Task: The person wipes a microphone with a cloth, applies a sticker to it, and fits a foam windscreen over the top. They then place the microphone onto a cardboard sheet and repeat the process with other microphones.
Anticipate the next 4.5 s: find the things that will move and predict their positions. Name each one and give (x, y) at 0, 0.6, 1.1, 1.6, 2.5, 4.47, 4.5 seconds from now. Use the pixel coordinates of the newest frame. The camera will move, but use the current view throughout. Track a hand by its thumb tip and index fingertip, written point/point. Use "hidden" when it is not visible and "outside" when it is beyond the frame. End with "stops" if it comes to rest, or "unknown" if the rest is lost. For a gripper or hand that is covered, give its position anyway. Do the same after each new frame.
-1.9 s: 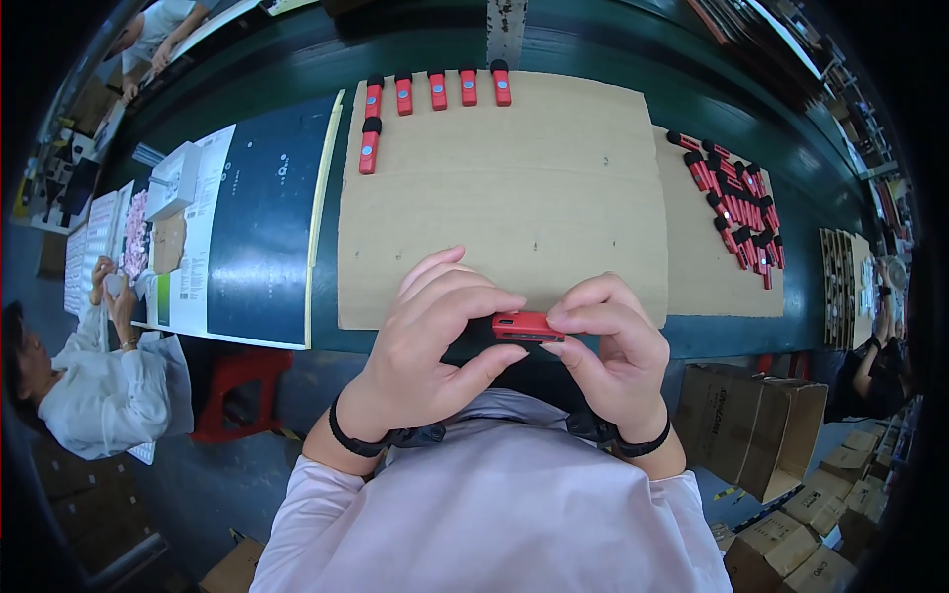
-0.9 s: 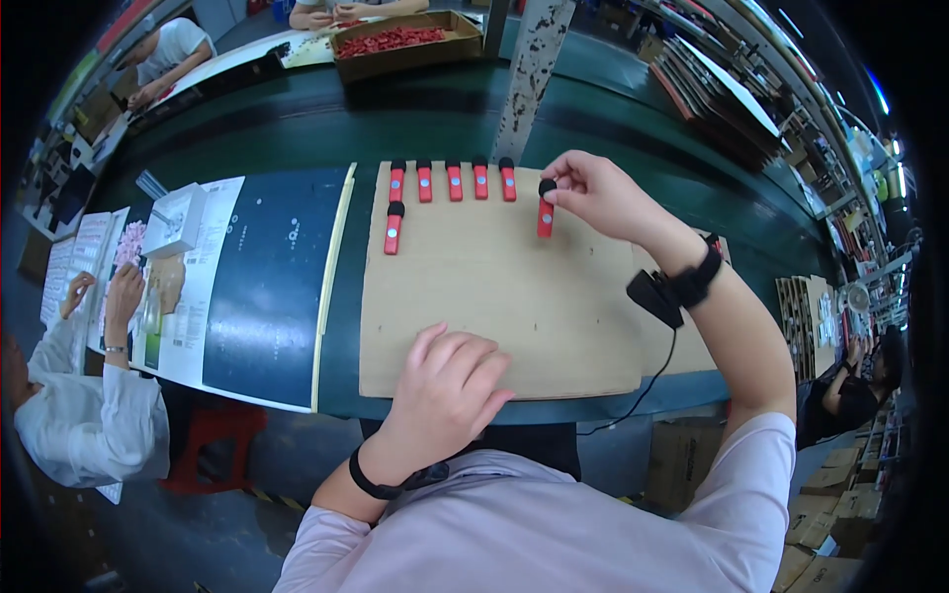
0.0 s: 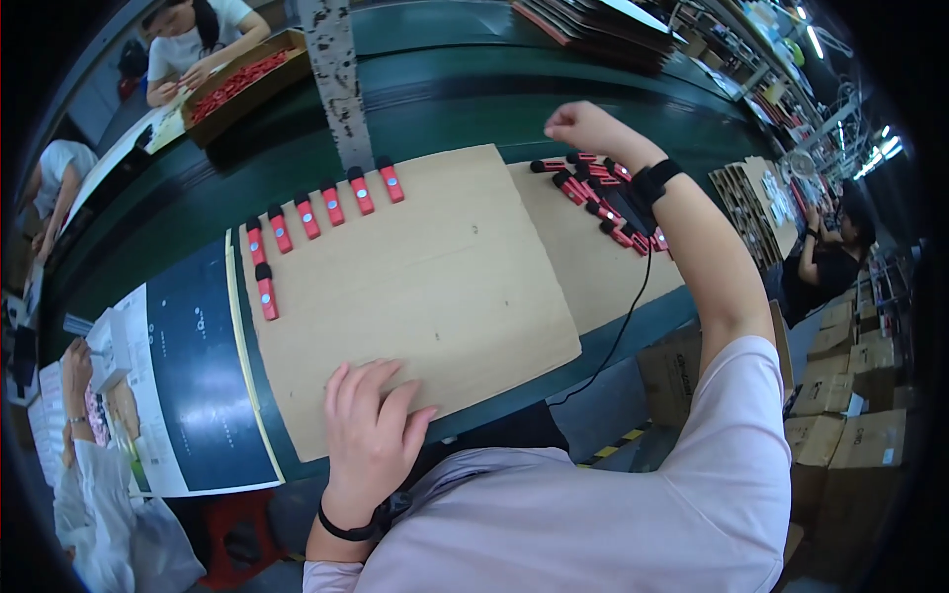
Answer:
red microphone with black foam top: (547, 166) (541, 163) (563, 284) (448, 445) (457, 423) (415, 175) (413, 175)
left hand: (425, 412)/(412, 391) (408, 423)/(404, 410) (419, 429)/(411, 412) (437, 463)/(419, 433) (443, 439)/(434, 417) (433, 411)/(413, 380) (433, 411)/(412, 381)
right hand: (548, 136)/(550, 132) (546, 165)/(546, 159) (579, 287)/(564, 275) (472, 442)/(459, 422) (467, 427)/(457, 403) (438, 194)/(429, 174) (440, 192)/(431, 171)

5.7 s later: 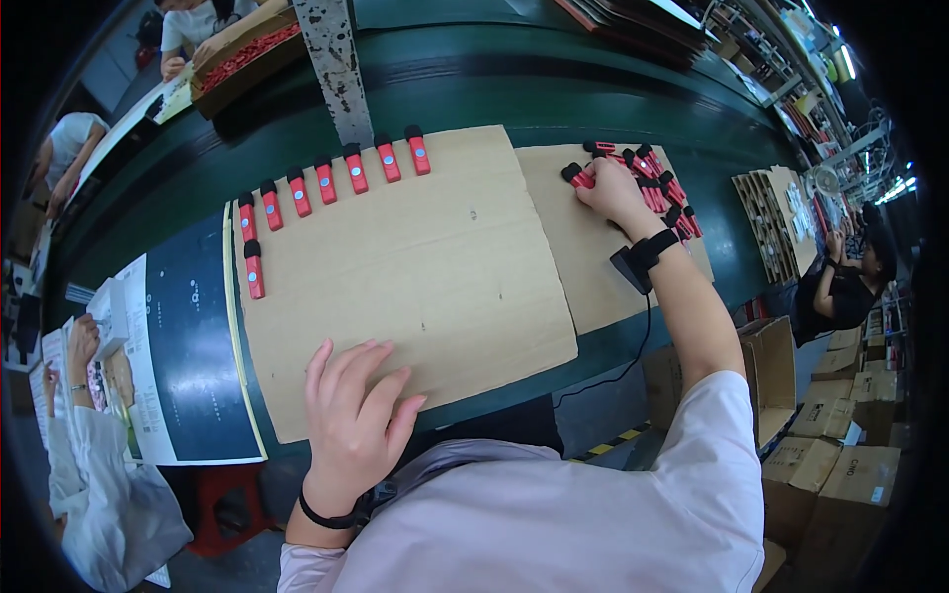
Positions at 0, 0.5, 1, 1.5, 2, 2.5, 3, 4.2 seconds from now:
red microphone with black foam top: (580, 179) (545, 311) (414, 433) (406, 423) (410, 433) (405, 436) (414, 450) (263, 271)
red microphone with black foam top: (586, 175) (547, 291) (445, 378) (499, 391) (505, 419) (503, 427) (496, 452) (431, 371)
left hand: (411, 399)/(401, 376) (426, 413)/(412, 384) (407, 433)/(385, 412) (394, 435)/(362, 417) (412, 442)/(392, 416) (417, 447)/(402, 420) (420, 446)/(416, 430) (261, 287)/(258, 273)
right hand: (581, 189)/(591, 172) (553, 327)/(547, 285) (459, 394)/(446, 360) (473, 421)/(448, 371) (446, 432)/(438, 400) (444, 434)/(434, 414) (439, 452)/(425, 434) (434, 390)/(419, 368)

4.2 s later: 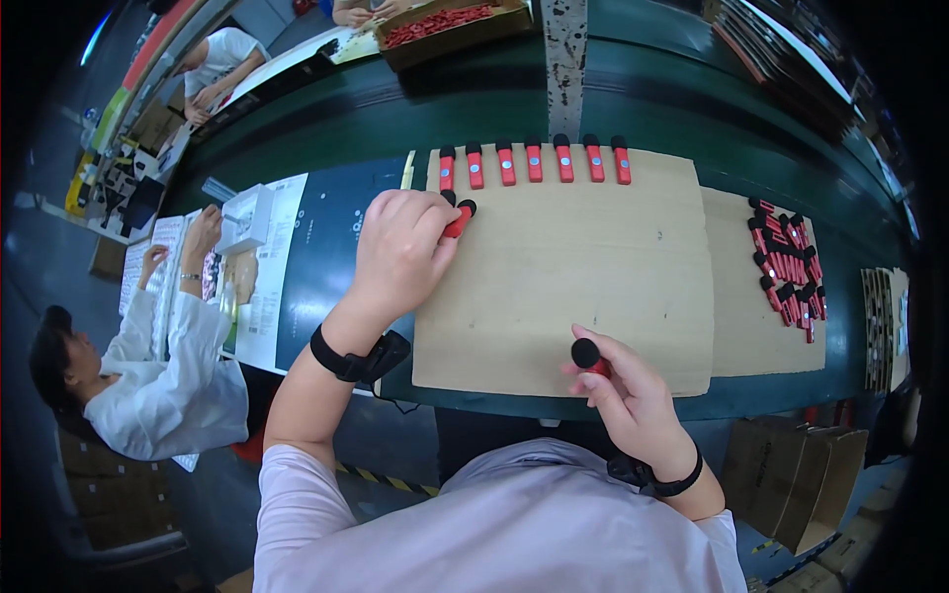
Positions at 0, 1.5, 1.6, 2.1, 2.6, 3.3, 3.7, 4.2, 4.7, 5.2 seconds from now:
red microphone with black foam top: (460, 219) (504, 213) stops
red microphone with black foam top: (590, 360) (555, 392) (558, 393) (559, 408) (561, 400) (568, 388) (598, 381) (669, 174) (646, 170) hidden
left hand: (448, 234)/(452, 219) (521, 406)/(524, 378) (527, 412)/(525, 384) (543, 422)/(549, 394) (558, 413)/(562, 385) (555, 401)/(557, 398) (573, 404)/(570, 372) (476, 325)/(473, 298) (429, 311)/(423, 286) (420, 307)/(413, 290)
right hand: (586, 379)/(582, 354) (577, 412)/(574, 380) (579, 413)/(579, 380) (576, 419)/(579, 391) (575, 418)/(583, 386) (595, 368)/(563, 363) (617, 381)/(608, 357) (683, 194)/(677, 174) (656, 198)/(655, 182) (580, 204)/(557, 185)

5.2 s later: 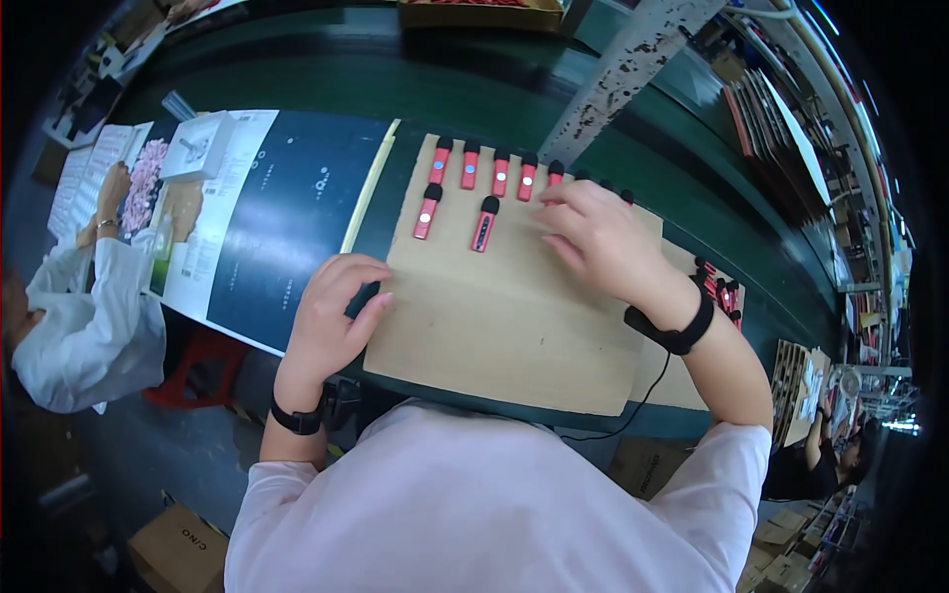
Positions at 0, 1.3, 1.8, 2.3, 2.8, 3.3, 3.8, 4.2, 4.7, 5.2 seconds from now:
red microphone with black foam top: (485, 224) (645, 226) stops
red microphone with black foam top: hidden hidden hidden hidden (686, 341) (651, 385) (582, 381) (574, 380) (579, 380) (580, 386)
left hand: (384, 296)/(381, 278) (331, 284)/(334, 273) (327, 282)/(331, 268) (327, 277)/(333, 264) (378, 292)/(388, 280) (531, 365)/(553, 340) (533, 387)/(551, 358) (534, 387)/(552, 357) (548, 395)/(560, 363) (522, 385)/(548, 365)
right hand: (559, 236)/(545, 215) (647, 208)/(646, 204) (634, 203)/(634, 199) (699, 240)/(697, 236) (687, 347)/(694, 342) (635, 392)/(649, 377) (565, 397)/(582, 366) (560, 394)/(584, 368) (563, 392)/(591, 373) (560, 396)/(584, 378)

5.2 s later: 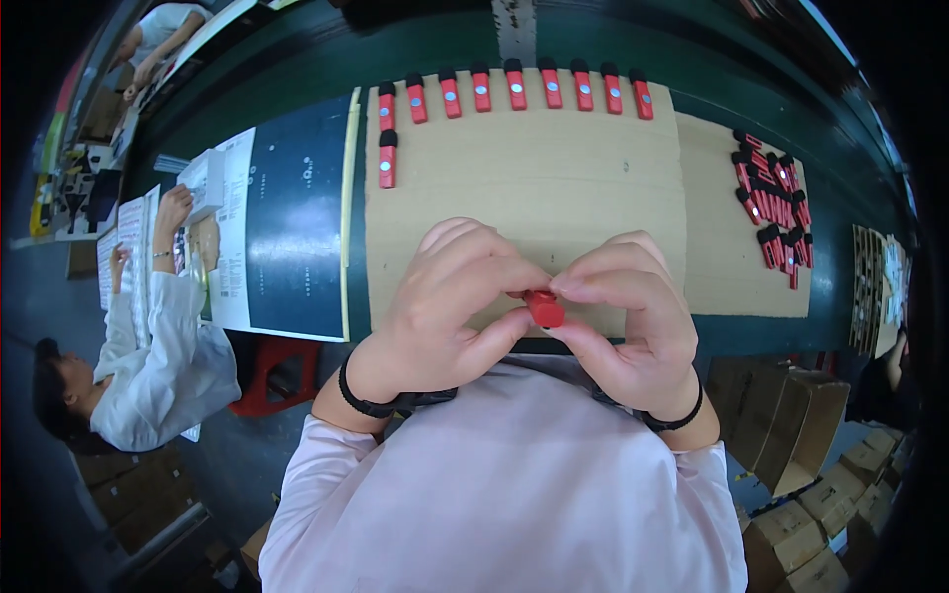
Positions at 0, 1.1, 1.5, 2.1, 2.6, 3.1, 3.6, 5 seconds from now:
red microphone with black foam top: (541, 305) (418, 148) (443, 146) (443, 146) (445, 157) (425, 164) (425, 155) (425, 148)
left hand: (515, 316)/(531, 286) (412, 187)/(413, 157) (406, 204)/(405, 165) (392, 183)/(405, 150) (425, 147)/(450, 133) (406, 144)/(425, 134) (409, 135)/(424, 128) (384, 273)/(386, 249)
right hand: (555, 322)/(569, 294) (597, 301)/(599, 276) (595, 300)/(597, 277) (595, 300)/(597, 278) (596, 295)/(597, 277) (596, 292)/(598, 274) (595, 291)/(597, 273) (760, 256)/(772, 247)

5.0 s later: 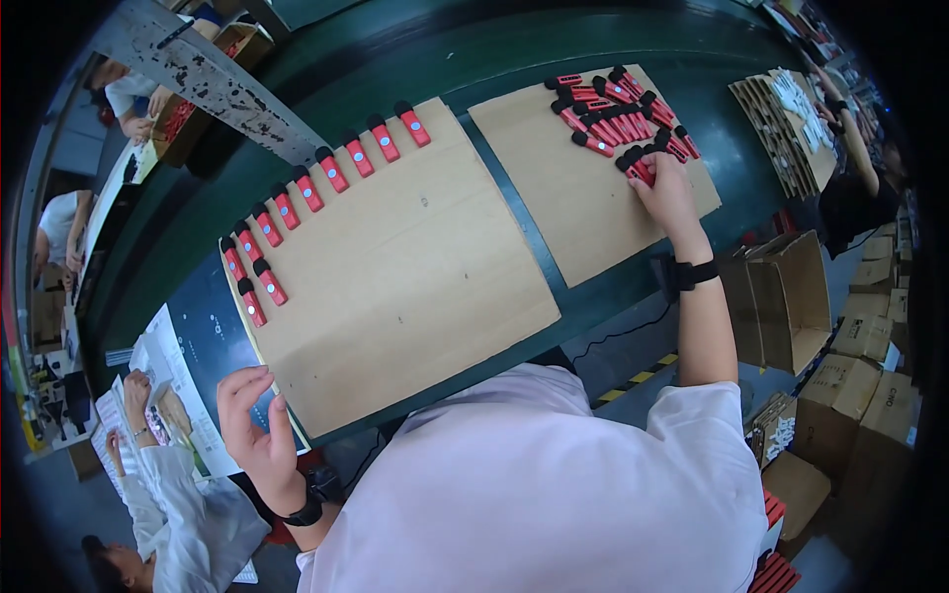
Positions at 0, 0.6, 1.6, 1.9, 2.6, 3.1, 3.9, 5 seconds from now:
red microphone with black foam top: (630, 170) (620, 183) (339, 383) (339, 377) (342, 384) (349, 384) (287, 286) (283, 270)
red microphone with black foam top: (642, 166) (629, 177) (447, 323) (445, 351) (453, 363) (437, 386) (457, 328) (410, 369)
left hand: (280, 397)/(269, 381) (298, 385)/(286, 367) (361, 404)/(329, 372) (368, 395)/(332, 361) (371, 390)/(344, 366) (374, 386)/(362, 356) (300, 302)/(289, 288) (400, 391)/(391, 359)
right hand: (638, 179)/(646, 163) (619, 193)/(624, 176) (397, 360)/(392, 336) (396, 369)/(384, 343) (402, 372)/(383, 348) (392, 374)/(354, 363) (454, 314)/(429, 308) (412, 354)/(377, 332)

